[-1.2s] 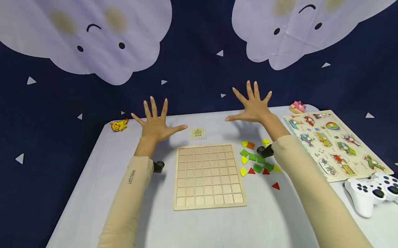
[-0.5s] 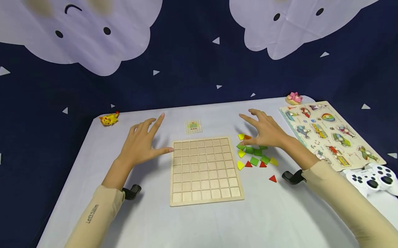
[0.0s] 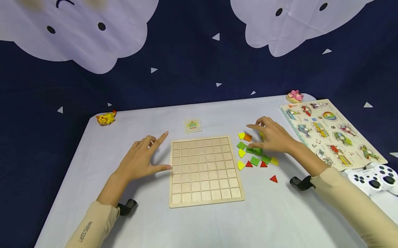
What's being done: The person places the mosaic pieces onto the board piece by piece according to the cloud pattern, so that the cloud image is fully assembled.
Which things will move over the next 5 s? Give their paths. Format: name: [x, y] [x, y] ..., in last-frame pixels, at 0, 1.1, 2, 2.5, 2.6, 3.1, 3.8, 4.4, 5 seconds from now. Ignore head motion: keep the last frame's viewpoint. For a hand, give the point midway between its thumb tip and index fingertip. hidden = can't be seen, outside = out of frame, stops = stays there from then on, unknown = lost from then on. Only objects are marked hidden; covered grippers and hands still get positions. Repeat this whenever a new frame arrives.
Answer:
orange square tile: [248, 138] [248, 138] [239, 141] [210, 145] [206, 147] [201, 150] stops
left hand: [170, 151] [171, 166] stops
right hand: [249, 137] [251, 139] [243, 143] [215, 146] [210, 148] [204, 150] [216, 142] [244, 138] [240, 135]

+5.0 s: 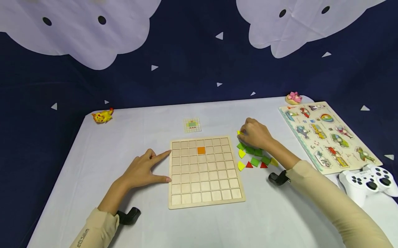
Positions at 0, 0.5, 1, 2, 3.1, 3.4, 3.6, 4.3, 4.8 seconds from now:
yellow quarter-circle tile: [239, 133] [236, 133] [216, 146] [208, 149] stops
yellow quarter-circle tile: [265, 138] [265, 138] [265, 138] [265, 138] [264, 138] [266, 137] [268, 136] [269, 136] [255, 139]
right hand: [241, 136] [237, 136] [217, 149] [210, 151] [268, 141] [271, 139] [273, 137] [270, 138] [257, 142]

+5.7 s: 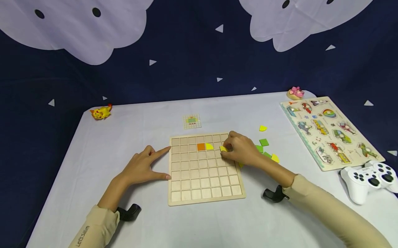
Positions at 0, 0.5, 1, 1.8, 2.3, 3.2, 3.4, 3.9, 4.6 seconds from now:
yellow quarter-circle tile: [263, 128] [263, 128] [263, 128] [263, 128] [263, 128] [264, 128] [264, 129] [264, 129] [250, 137]
right hand: [224, 151] [220, 155] [220, 156] [259, 130] [265, 130] [263, 128] [264, 128] [267, 131] [252, 138]

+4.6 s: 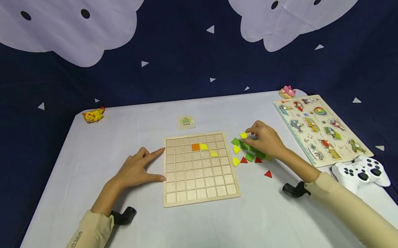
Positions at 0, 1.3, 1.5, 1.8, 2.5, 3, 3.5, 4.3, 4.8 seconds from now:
yellow quarter-circle tile: [244, 136] [215, 160] stops
right hand: [246, 137] [217, 164] [216, 164] [215, 164] [219, 162] [220, 160] [252, 156] [269, 158] [272, 157]

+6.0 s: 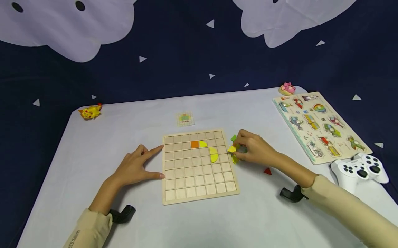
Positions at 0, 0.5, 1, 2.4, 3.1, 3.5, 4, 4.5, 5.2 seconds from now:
yellow quarter-circle tile: [232, 149] [196, 145] [186, 146] stops
yellow quarter-circle tile: hidden hidden hidden [235, 147] [235, 147] [235, 146] [221, 146] [193, 152] [177, 155]
right hand: [234, 151] [198, 147] [188, 146] [235, 147] [237, 148] [238, 148] [224, 147] [196, 152] [180, 155]

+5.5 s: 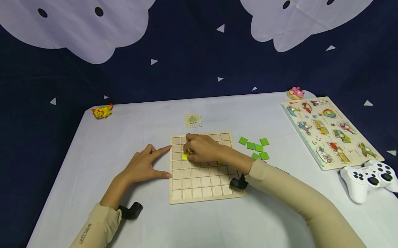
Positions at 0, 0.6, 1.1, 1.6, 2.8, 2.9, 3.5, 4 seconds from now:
yellow quarter-circle tile: [242, 162] [242, 162] [241, 161] [241, 160] [241, 158] [241, 158] [221, 159] [192, 162]
right hand: [187, 156] [214, 149] [244, 163] [244, 165] [245, 162] [246, 161] [225, 161] [198, 165]

